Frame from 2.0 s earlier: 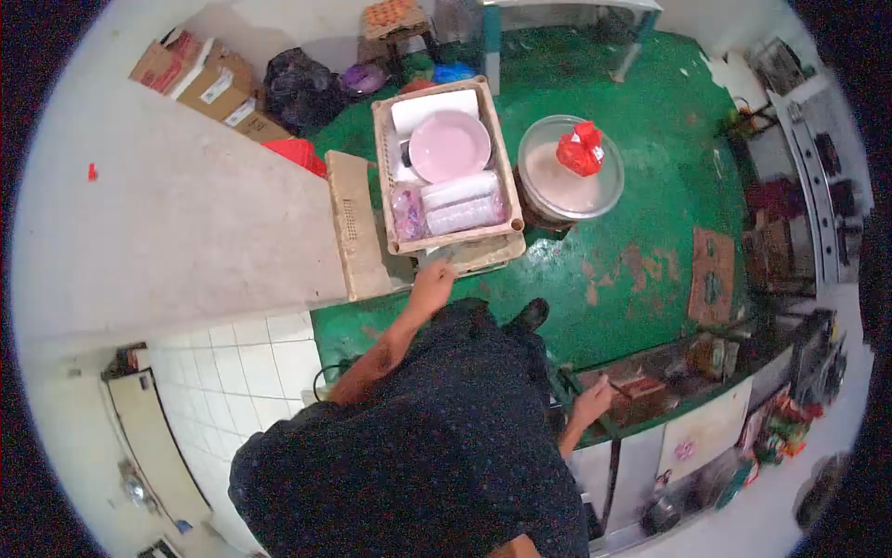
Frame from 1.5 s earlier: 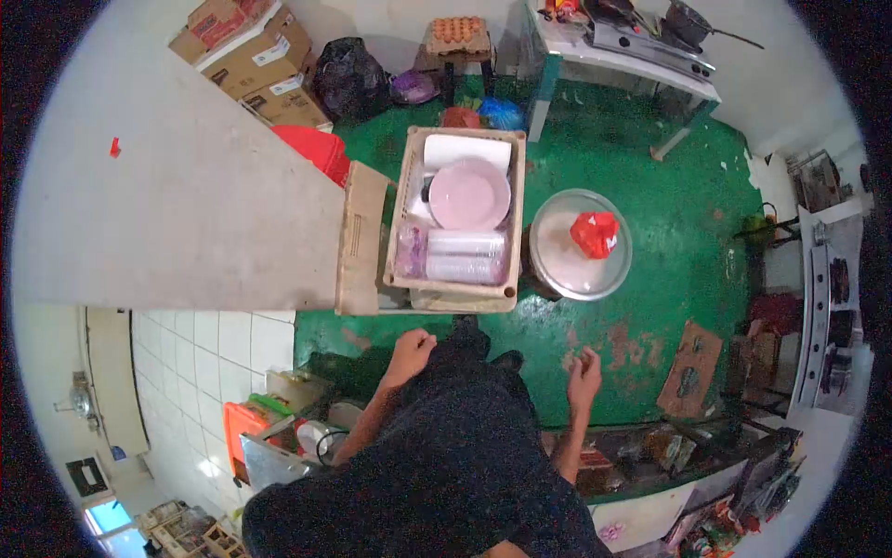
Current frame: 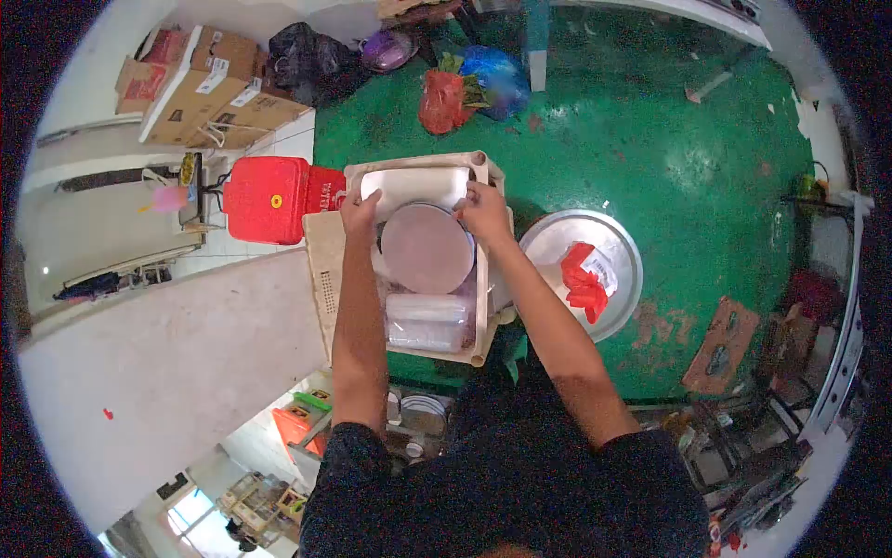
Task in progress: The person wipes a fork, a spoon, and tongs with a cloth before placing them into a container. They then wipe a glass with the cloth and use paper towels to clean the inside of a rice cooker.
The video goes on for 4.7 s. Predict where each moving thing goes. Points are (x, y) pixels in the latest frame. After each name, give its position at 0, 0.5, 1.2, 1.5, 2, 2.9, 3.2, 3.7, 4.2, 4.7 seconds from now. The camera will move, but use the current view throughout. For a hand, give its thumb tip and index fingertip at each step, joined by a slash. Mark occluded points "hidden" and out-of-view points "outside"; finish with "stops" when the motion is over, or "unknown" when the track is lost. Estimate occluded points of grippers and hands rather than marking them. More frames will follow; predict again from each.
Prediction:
white paper towel roll: (414, 187) (417, 189) (404, 195) (406, 192) (415, 186) (380, 197) (364, 208) (348, 251) (397, 330) (439, 370)
left hand: (382, 191)/(374, 183) (399, 248)/(386, 238) (400, 252)/(389, 234) (392, 253)/(380, 238) (386, 206)/(368, 193) (365, 220)/(353, 214) (345, 235)/(328, 225) (319, 293)/(340, 244) (358, 359)/(384, 318) (399, 411)/(424, 353)
right hand: (461, 205)/(465, 191) (457, 244)/(463, 219) (446, 203)/(453, 189) (433, 204)/(430, 191) (444, 193)/(468, 175) (401, 220)/(394, 169) (382, 238)/(371, 185) (329, 269)/(349, 242) (414, 372)/(420, 334) (501, 415)/(507, 383)

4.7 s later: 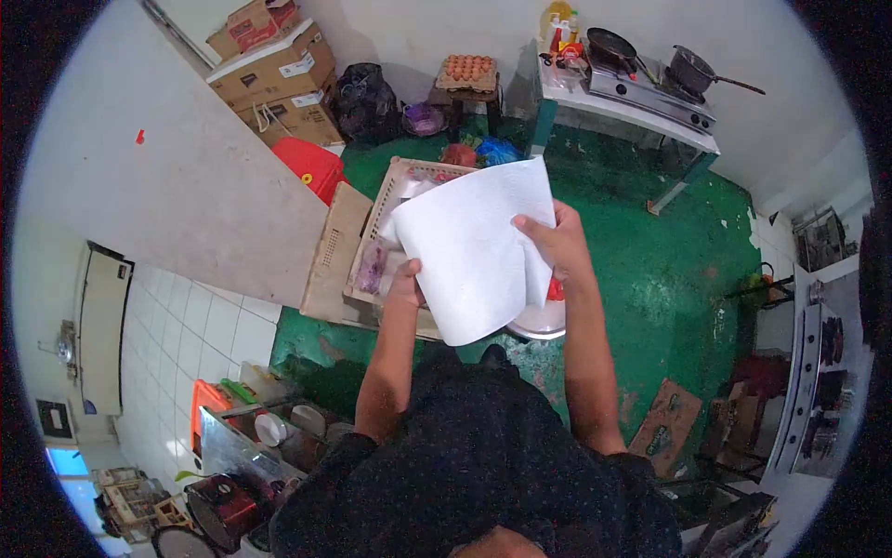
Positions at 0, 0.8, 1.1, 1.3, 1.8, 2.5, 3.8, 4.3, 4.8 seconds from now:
white paper towel roll: (443, 268) (423, 274) (420, 277) (414, 276) (315, 247) (421, 194) (433, 182) stops
white paper towel sheet: (513, 234) (511, 259) (505, 265) (499, 263) (627, 230) (564, 295) (529, 333) (487, 283) (334, 351)
left hand: (415, 263)/(441, 241) (411, 264)/(432, 244) (408, 264)/(429, 250) (406, 259)/(424, 248) (294, 234)/(322, 220) (412, 172)/(415, 179) (430, 157)/(431, 175) (415, 213)/(435, 218) (319, 370)/(324, 361)
right hand: (517, 221)/(520, 207) (528, 233)/(529, 228) (522, 235)/(524, 229) (520, 232)/(520, 230) (648, 234)/(646, 238) (592, 302)/(597, 310) (559, 340)/(566, 343) (512, 279)/(518, 274) (338, 332)/(339, 316)

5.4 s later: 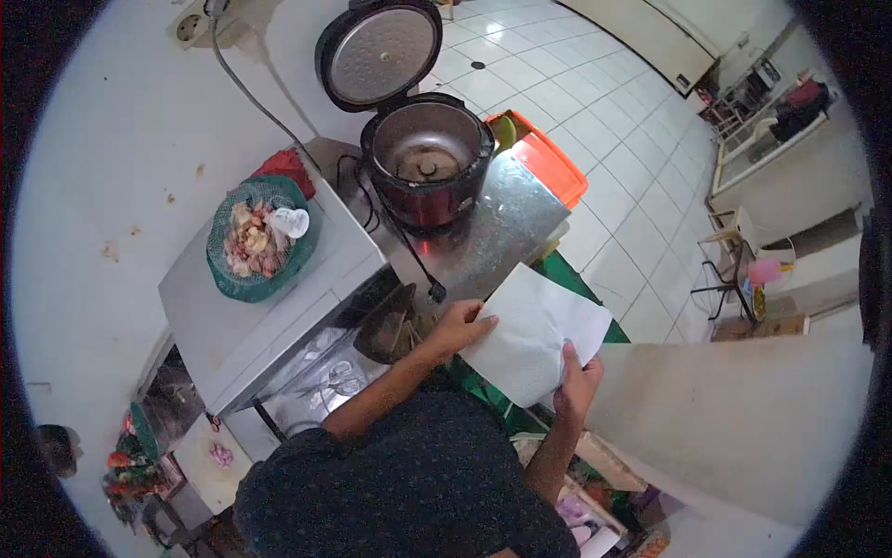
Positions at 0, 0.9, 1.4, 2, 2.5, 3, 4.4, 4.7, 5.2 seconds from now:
white paper towel sheet: (537, 335) (541, 231) (535, 137) (484, 157) (462, 126) (401, 189) (513, 200) (524, 184) (488, 139)
left hand: (497, 320)/(496, 320) (518, 253)/(512, 260) (481, 250)/(470, 241) (436, 229)/(430, 221) (433, 229)/(425, 222) (447, 241)/(436, 235) (499, 199)/(486, 197) (519, 196)/(502, 181) (502, 176)/(472, 166)
right hand: (568, 345)/(570, 340) (563, 216)/(552, 209) (539, 138)/(531, 121) (496, 155)/(488, 150) (468, 125)/(458, 116) (425, 175)/(408, 184) (501, 187)/(495, 193) (514, 183)/(507, 179) (499, 146)/(492, 133)

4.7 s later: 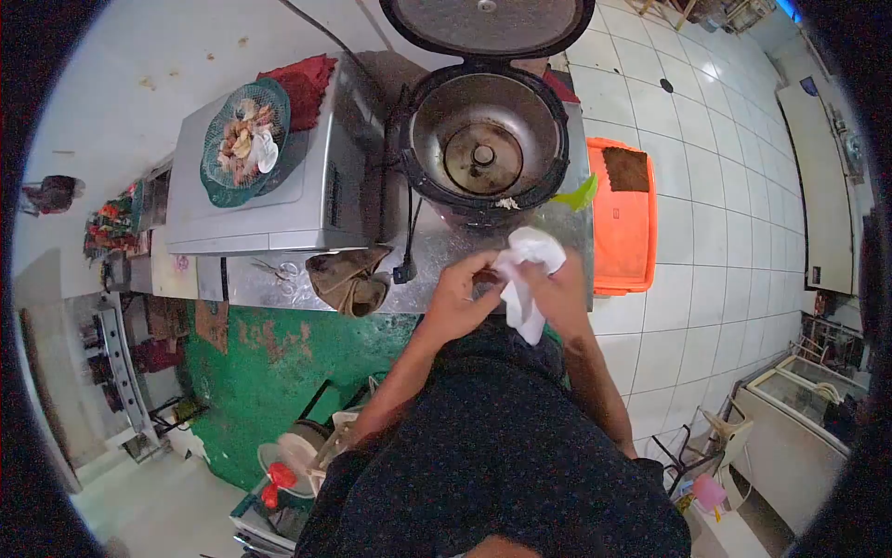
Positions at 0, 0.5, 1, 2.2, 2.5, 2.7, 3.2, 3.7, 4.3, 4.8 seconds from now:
white paper towel sheet: (527, 276) (537, 193) (520, 203) (499, 211) (500, 210) (512, 224) (514, 245) (488, 257) (499, 253) (543, 157)
left hand: (506, 286)/(507, 253) (509, 249)/(495, 207) (509, 247)/(495, 205) (451, 221)/(458, 191) (449, 213)/(454, 185) (443, 213)/(449, 188) (490, 281)/(511, 260) (499, 267)/(503, 251) (503, 257)/(509, 246) (475, 243)/(480, 221)
right hand: (519, 266)/(520, 252) (543, 210)/(548, 190) (518, 216)/(526, 204) (495, 205)/(513, 198) (495, 204)/(512, 199) (500, 202)/(516, 203) (505, 205)/(517, 195) (493, 280)/(503, 254) (501, 285)/(510, 245) (557, 176)/(540, 149)

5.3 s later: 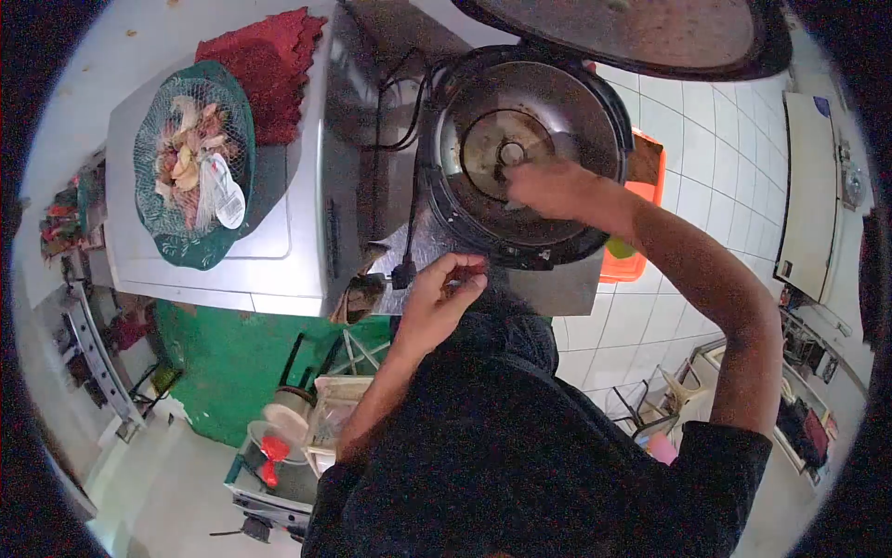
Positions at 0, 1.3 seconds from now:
white paper towel sheet: (513, 188) (559, 152)
left hand: (483, 280)/(480, 263) (458, 272)/(453, 259)
right hand: (532, 197)/(524, 191) (555, 165)/(540, 138)

